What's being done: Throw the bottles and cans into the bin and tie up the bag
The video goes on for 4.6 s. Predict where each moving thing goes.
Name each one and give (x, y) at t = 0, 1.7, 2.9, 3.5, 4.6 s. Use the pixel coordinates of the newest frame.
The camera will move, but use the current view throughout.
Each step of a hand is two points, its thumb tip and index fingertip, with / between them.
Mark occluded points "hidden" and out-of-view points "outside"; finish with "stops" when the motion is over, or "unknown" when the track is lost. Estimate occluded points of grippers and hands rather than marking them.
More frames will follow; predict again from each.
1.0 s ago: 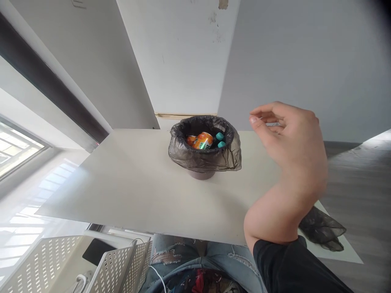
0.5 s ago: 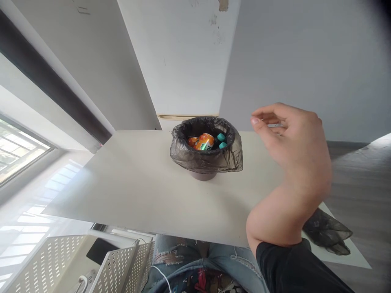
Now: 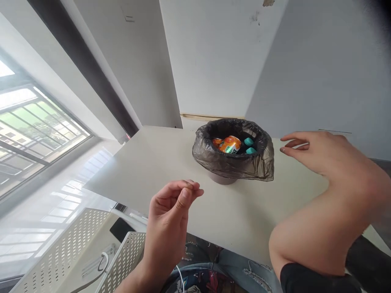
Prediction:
black trash bag filled with bottles and cans: (233, 151) (231, 144) (234, 132) (234, 126) (236, 132)
left hand: (191, 184)/(192, 187) (198, 144)/(200, 149) (186, 100)/(192, 109) (221, 112)/(225, 119) (224, 126)/(233, 128)

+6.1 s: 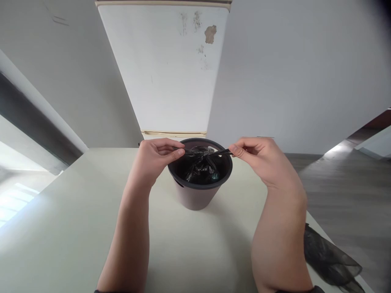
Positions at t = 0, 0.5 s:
right hand: (227, 145)/(234, 159) (213, 155)/(210, 147)

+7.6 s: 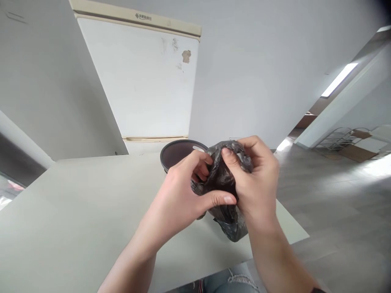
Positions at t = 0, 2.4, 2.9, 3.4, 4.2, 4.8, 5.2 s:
empty black trash bag: (225, 175) (296, 190) (180, 159) (185, 158) (190, 158) stops
left hand: (229, 189)/(216, 171) outside (135, 181)/(144, 160) (144, 177)/(148, 156) (166, 191)/(165, 187) (157, 192)/(163, 184) (156, 196)/(163, 186)

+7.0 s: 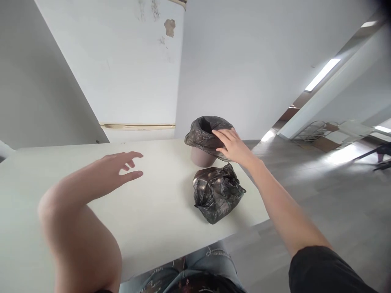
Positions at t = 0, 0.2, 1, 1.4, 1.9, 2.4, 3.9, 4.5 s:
black trash bag filled with bottles and cans: (217, 193) (217, 193) (162, 179) (158, 182) (155, 183) (160, 187) (166, 185) (169, 184)
left hand: (143, 171)/(141, 160) (177, 175)/(179, 176) (155, 177)/(163, 166) (135, 171)/(144, 161) (162, 189)/(162, 189) (132, 187)/(134, 184) (137, 190)/(139, 176) (144, 195)/(151, 177)
right hand: (219, 146)/(215, 134) (243, 164)/(242, 161) (177, 177)/(174, 178) (180, 191)/(174, 189) (177, 187)/(176, 188) (186, 187)/(185, 185) (183, 193)/(170, 199) (181, 197)/(174, 203)

